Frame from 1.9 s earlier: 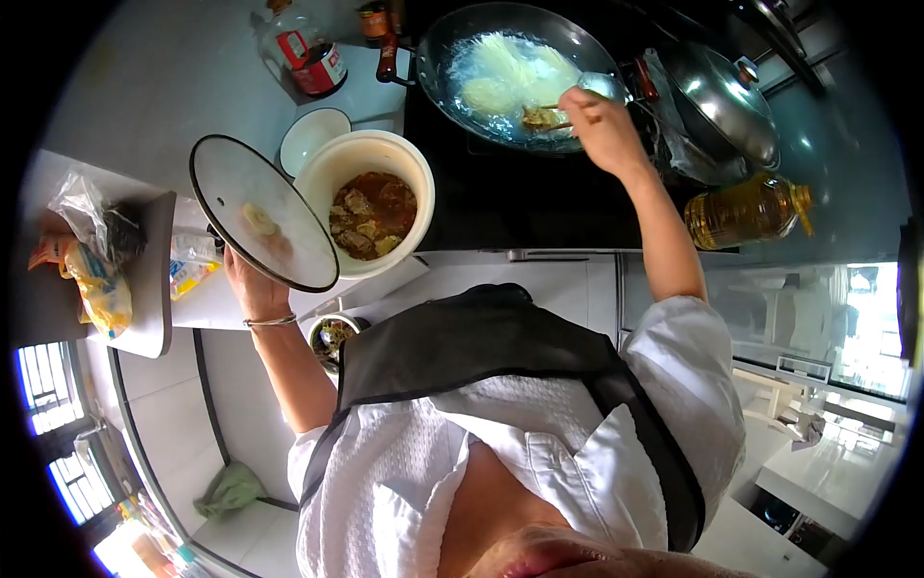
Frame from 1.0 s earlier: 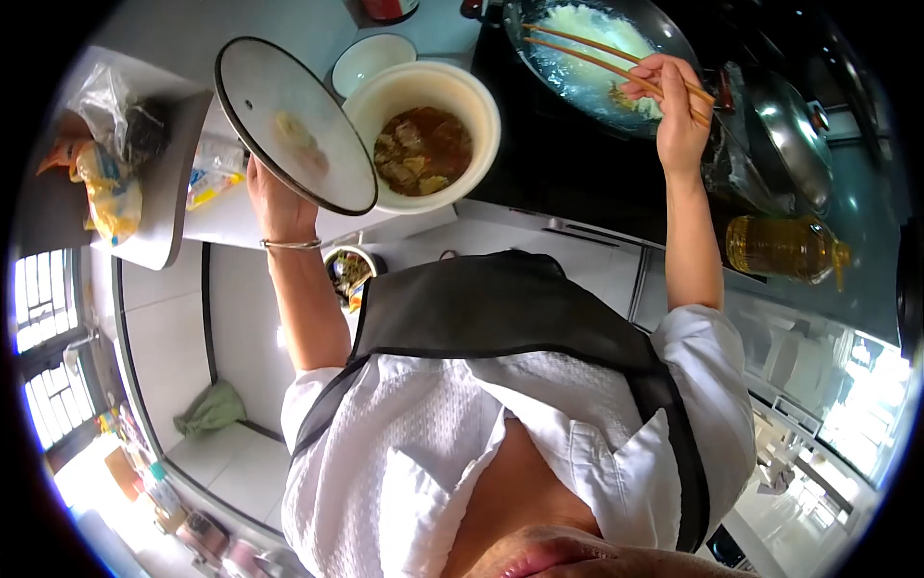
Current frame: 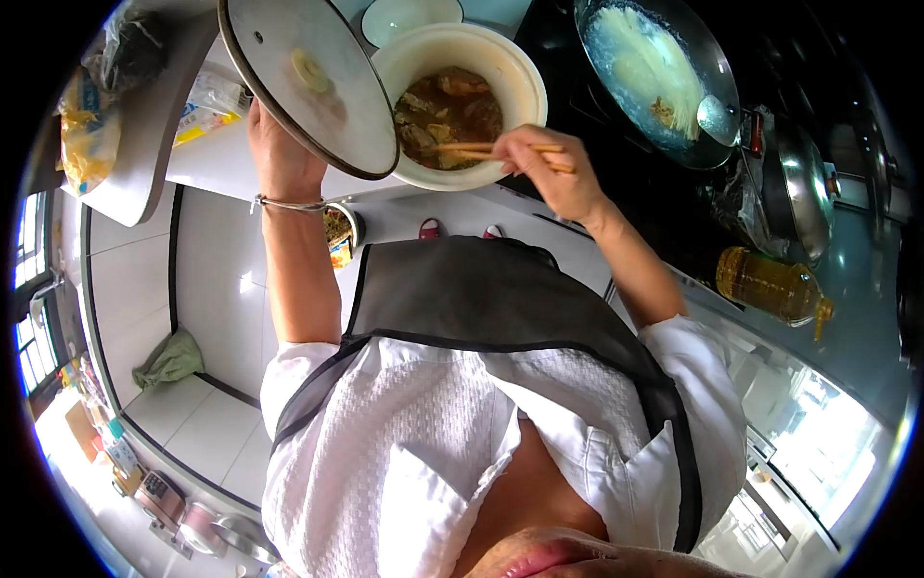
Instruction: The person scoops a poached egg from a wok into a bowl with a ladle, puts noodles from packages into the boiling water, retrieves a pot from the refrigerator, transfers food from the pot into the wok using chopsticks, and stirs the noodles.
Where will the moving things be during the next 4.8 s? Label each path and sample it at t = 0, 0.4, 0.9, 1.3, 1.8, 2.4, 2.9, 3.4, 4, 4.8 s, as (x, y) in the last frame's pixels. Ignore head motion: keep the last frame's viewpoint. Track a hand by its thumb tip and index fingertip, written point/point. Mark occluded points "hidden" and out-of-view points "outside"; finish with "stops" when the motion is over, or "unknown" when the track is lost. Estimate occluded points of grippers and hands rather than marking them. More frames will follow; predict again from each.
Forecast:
pair of wooden chopsticks: (494, 152) (500, 142) (504, 121) (488, 133) (508, 107) (490, 98) (526, 102) (528, 110) (515, 130) (547, 106)
pale meat chunk: (450, 159) (450, 159) (450, 159) (450, 159) (450, 159) (450, 159) (450, 159) (450, 159) (450, 159) (463, 92)
large meat chunk: hidden hidden hidden hidden hidden (441, 90) (439, 90) (437, 90) (464, 105) (464, 105)
right hand: (511, 147)/(502, 149) (515, 158)/(510, 151) (538, 112)/(521, 118) (513, 128)/(502, 134) (535, 110)/(523, 109) (508, 94)/(501, 96) (592, 99)/(573, 101) (596, 119)/(582, 121) (547, 97)/(529, 114) (604, 100)/(579, 106)

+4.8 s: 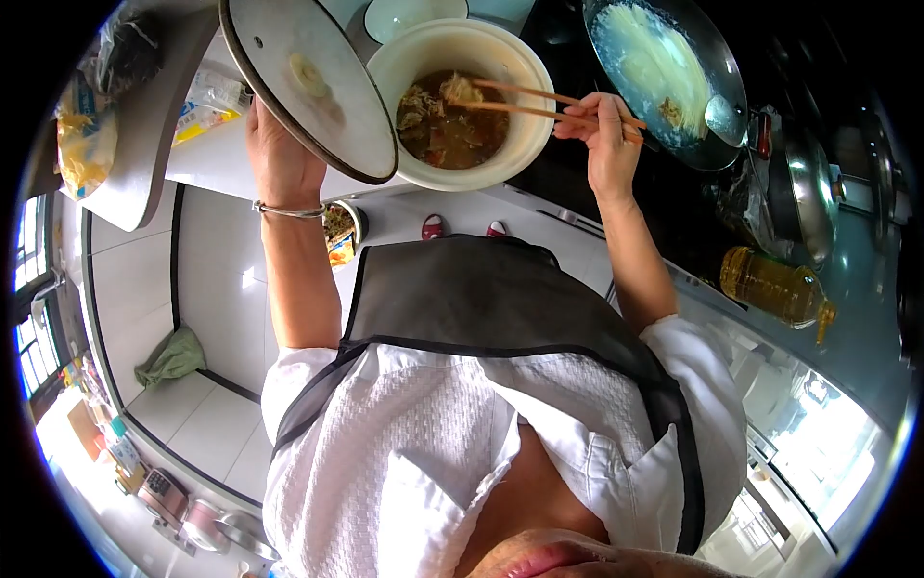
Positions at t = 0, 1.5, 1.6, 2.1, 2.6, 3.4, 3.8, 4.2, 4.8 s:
glass pot lid: (308, 79) (337, 53) (343, 50) (351, 45) (323, 67) (319, 74) stops
pair of wooden chopsticks: (546, 105) (607, 101) (675, 106) (715, 123) (519, 98) (542, 97) (551, 102) (526, 101) (548, 96)
pale meat chunk: (461, 91) (492, 67) (572, 40) (649, 101) stops
left hand: (259, 87)/(293, 70) (294, 64)/(325, 49) (300, 58)/(328, 44) (307, 51)/(336, 39) (273, 72)/(306, 59) (269, 79)/(298, 60) (266, 80)/(298, 62) (266, 82)/(295, 63) (274, 81)/(303, 61)
right hand: (605, 98)/(579, 105) (670, 112)/(638, 112) (737, 139)/(706, 130) (748, 131)/(728, 124) (542, 80)/(527, 92) (601, 89)/(577, 97) (615, 88)/(587, 98) (562, 86)/(544, 98) (609, 90)/(582, 96)

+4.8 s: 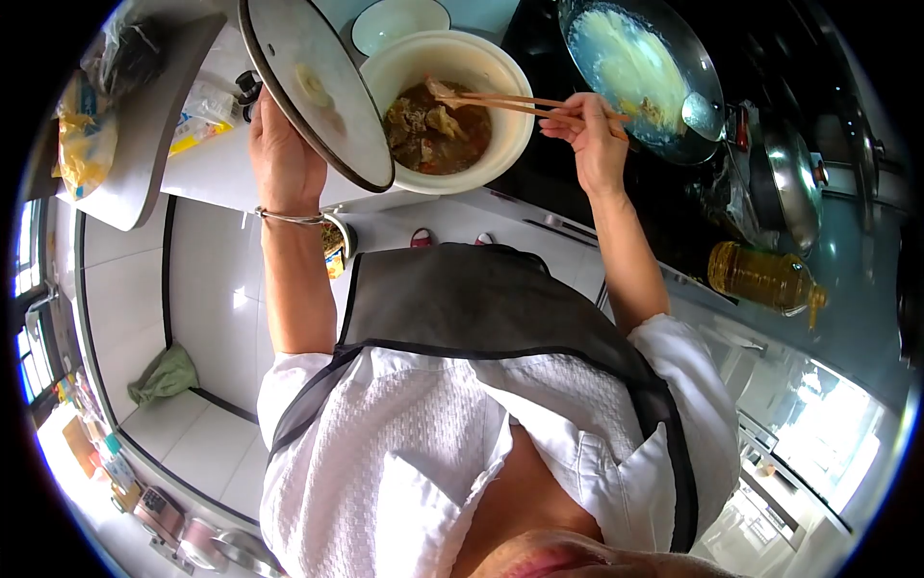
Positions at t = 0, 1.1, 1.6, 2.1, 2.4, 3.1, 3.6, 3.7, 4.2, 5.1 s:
glass pot lid: (316, 87) (320, 86) (324, 86) (326, 82) (346, 70) (381, 45) (352, 61) (348, 64) (336, 72) (335, 79)
pair of wooden chopsticks: (531, 105) (522, 111) (511, 105) (495, 132) (525, 130) (714, 135) (520, 142) (498, 144) (503, 128) (499, 100)
small strip of meat: (442, 92) (438, 112) (439, 103) (434, 120) (447, 116) (619, 67) (623, 109) stops
left hand: (271, 93)/(298, 74) (272, 90)/(299, 72) (278, 90)/(307, 73) (280, 87)/(307, 67) (295, 76)/(326, 65) (333, 45)/(358, 38) (303, 62)/(333, 56) (299, 65)/(330, 57) (287, 76)/(317, 67) (287, 84)/(313, 67)
right hand: (590, 97)/(564, 105) (582, 100)/(557, 111) (540, 96)/(527, 106) (521, 127)/(511, 134) (554, 123)/(539, 132) (752, 159)/(727, 147) (549, 136)/(536, 142) (512, 138)/(507, 143) (527, 131)/(522, 131) (512, 93)/(508, 97)

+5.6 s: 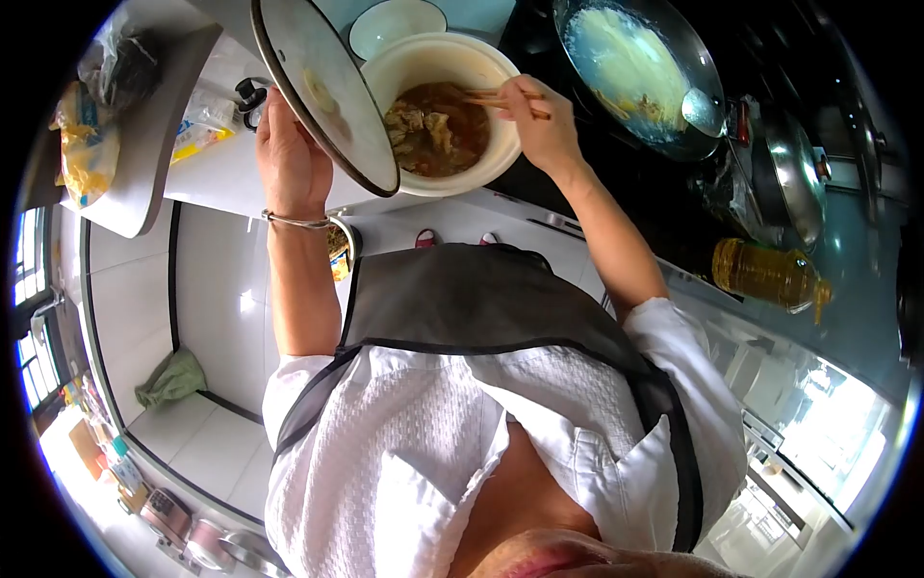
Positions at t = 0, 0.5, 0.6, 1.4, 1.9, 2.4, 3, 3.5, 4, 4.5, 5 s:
glass pot lid: (325, 90) (337, 80) (352, 70) (363, 57) (350, 51) (321, 72) (320, 68) (316, 71) (324, 65) (330, 62) (317, 68)
pair of wooden chopsticks: (494, 100) (501, 114) (526, 107) (695, 138) (536, 117) (471, 120) (458, 106) (459, 85) (480, 87) (458, 93) (488, 89)
thin strip of meat: hidden (434, 112) (433, 104) (615, 102) stops
left hand: (275, 96)/(304, 82) (290, 87)/(315, 72) (302, 78)/(328, 64) (314, 58)/(340, 52) (306, 50)/(330, 44) (279, 77)/(301, 62) (279, 80)/(300, 62) (275, 77)/(301, 65) (284, 70)/(310, 60) (291, 64)/(316, 56) (278, 73)/(303, 62)
right hand: (507, 90)/(502, 95) (536, 97)/(520, 108) (552, 94)/(535, 105) (736, 141)/(715, 139) (579, 110)/(559, 118) (480, 106)/(476, 115) (468, 85)/(462, 98) (473, 70)/(462, 81) (495, 71)/(484, 84) (469, 82)/(461, 92) (502, 82)/(494, 86)

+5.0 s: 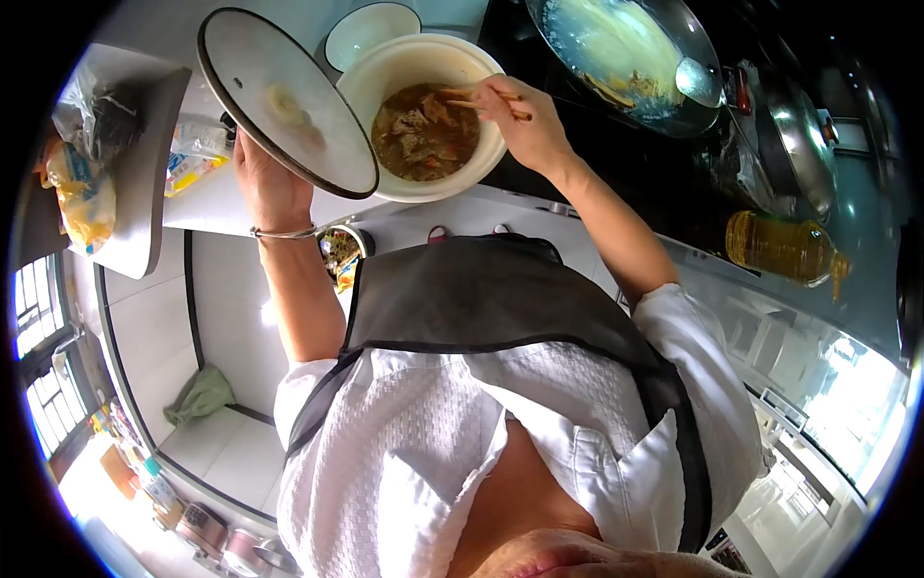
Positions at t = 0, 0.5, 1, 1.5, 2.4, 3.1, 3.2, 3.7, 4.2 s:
glass pot lid: (287, 104) (293, 100) (300, 101) (302, 101) (310, 101) (313, 103) (314, 102) (313, 102) (321, 89)
pair of wooden chopsticks: (476, 100) (492, 92) (483, 101) (493, 125) (492, 111) (487, 113) (484, 116) (506, 116) (529, 112)
left hand: (246, 118)/(273, 100) (247, 114)/(273, 96) (245, 121)/(270, 100) (249, 123)/(271, 101) (253, 124)/(268, 108) (253, 124)/(264, 113) (255, 122)/(266, 110) (256, 120)/(267, 109) (278, 93)/(290, 82)
right hand: (491, 91)/(484, 95) (505, 75)/(496, 85) (512, 85)/(503, 96) (514, 97)/(505, 112) (529, 87)/(514, 104) (530, 92)/(513, 105) (518, 97)/(503, 108) (558, 91)/(536, 107) (578, 93)/(552, 105)

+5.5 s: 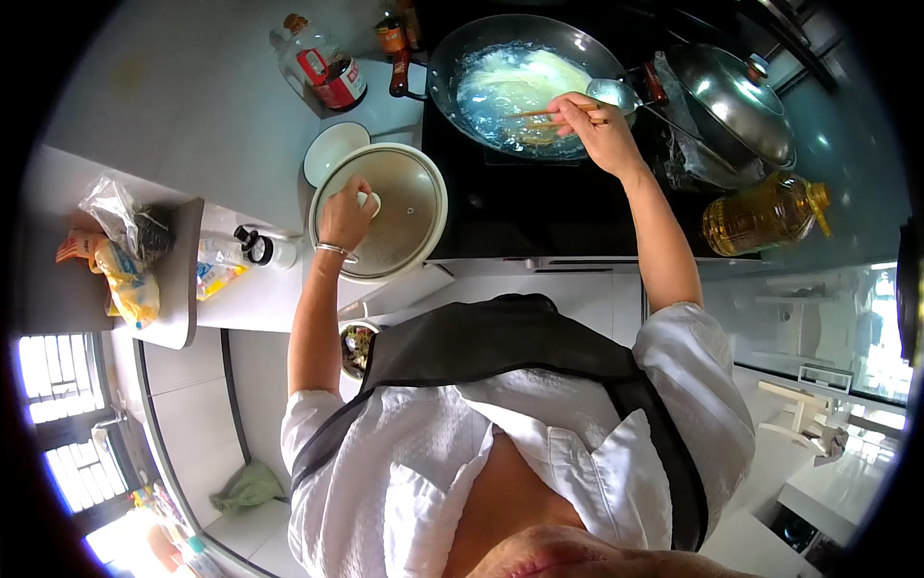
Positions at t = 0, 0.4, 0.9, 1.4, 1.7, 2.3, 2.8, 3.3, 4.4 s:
glass pot lid: (377, 212) (386, 209) (408, 225) stops
pair of wooden chopsticks: (549, 118) (602, 93) (587, 93) (352, 124) (349, 139) (336, 182) (336, 182) hidden hidden
white printed plastic bag: (219, 267) (219, 267) (219, 267) (219, 267) (219, 267) (219, 267) (219, 267) (189, 353) (196, 358)
left hand: (372, 199)/(366, 192) (391, 192)/(375, 182) (333, 226)/(327, 221) (273, 304)/(275, 303) (224, 362)/(227, 361) (236, 336)/(244, 340) (190, 323)/(195, 323) (201, 374)/(201, 376) (182, 389)/(187, 391)
right hand: (561, 108)/(551, 113) (643, 73)/(624, 88) (588, 73)/(576, 87) (300, 189)/(302, 185) (297, 204)/(297, 202) (289, 202)/(290, 202) (225, 379)/(224, 374) (184, 399)/(181, 393) (210, 359)/(212, 357)

